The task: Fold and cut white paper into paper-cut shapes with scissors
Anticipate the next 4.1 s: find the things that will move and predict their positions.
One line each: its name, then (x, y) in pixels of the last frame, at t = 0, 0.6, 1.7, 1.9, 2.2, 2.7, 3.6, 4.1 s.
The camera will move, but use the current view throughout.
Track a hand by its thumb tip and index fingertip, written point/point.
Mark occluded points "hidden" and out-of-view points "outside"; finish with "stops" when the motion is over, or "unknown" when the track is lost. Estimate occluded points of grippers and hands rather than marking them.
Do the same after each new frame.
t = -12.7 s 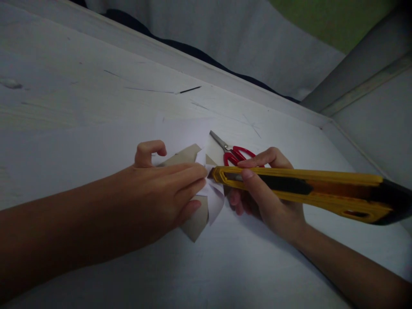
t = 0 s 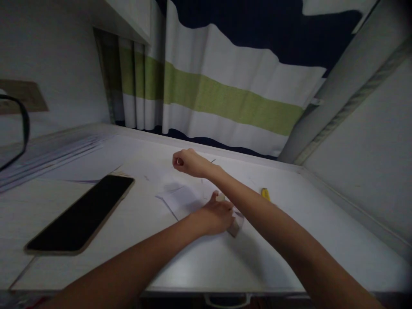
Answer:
white paper pinwheel: (236, 213) (240, 209) (239, 209) (239, 208) (237, 208) (238, 207) (241, 206) (245, 196)
left hand: (234, 219)/(234, 221) (234, 213)/(237, 216) (234, 212)/(236, 212) (234, 208)/(236, 207) (230, 207)/(230, 199) (232, 206)/(234, 206) (239, 205)/(236, 206) (245, 195)/(243, 196)
right hand: (176, 166)/(174, 169) (243, 202)/(239, 206) (242, 205)/(239, 209) (242, 205)/(239, 210) (244, 206)/(242, 211) (245, 207)/(243, 210) (244, 203)/(244, 205) (247, 194)/(247, 195)

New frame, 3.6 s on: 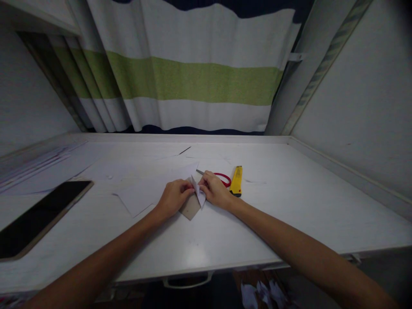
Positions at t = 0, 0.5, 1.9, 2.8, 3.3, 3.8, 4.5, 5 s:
white paper pinwheel: (198, 190) (198, 180) (196, 177) (207, 166) (211, 159) (212, 160) (224, 146) (248, 133)
rolled white paper stick: hidden hidden hidden hidden hidden hidden (116, 128) (212, 147)
left hand: (195, 189)/(194, 191) (195, 179)/(196, 180) (193, 180)/(196, 181) (146, 158)/(150, 155) unknown
right hand: (202, 186)/(201, 188) (202, 176)/(202, 177) (200, 176)/(197, 175) (209, 165)/(209, 164) (215, 160)/(215, 158) (215, 161)/(216, 159) (228, 146)/(229, 145) (250, 136)/(250, 134)

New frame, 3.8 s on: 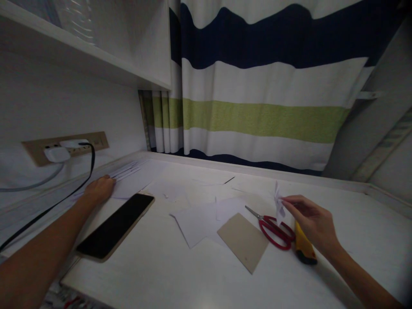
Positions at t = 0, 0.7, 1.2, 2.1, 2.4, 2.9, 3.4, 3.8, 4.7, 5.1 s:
white paper pinwheel: (279, 202) (301, 191) (338, 181) (314, 186) (313, 187) (311, 187) (314, 187) (312, 189) (318, 189) (320, 189)
rolled white paper stick: hidden (193, 157) (286, 190) (282, 196) (283, 197) (284, 198) (283, 198) (286, 201) stops
left hand: (115, 185)/(113, 189) (192, 163)/(191, 162) (274, 205)/(270, 198) (268, 214)/(270, 207) (272, 216)/(273, 210) (274, 218)/(275, 211) (273, 218)/(274, 210) (275, 220)/(277, 213) (269, 223)/(278, 214) (269, 223)/(281, 211)
right hand: (285, 205)/(283, 202) (309, 193)/(307, 191) (344, 187)/(341, 183) (321, 191)/(320, 189) (320, 192)/(319, 190) (321, 192)/(317, 190) (324, 191)/(320, 190) (322, 192)/(318, 190) (323, 194)/(326, 194) (322, 196)/(326, 195)

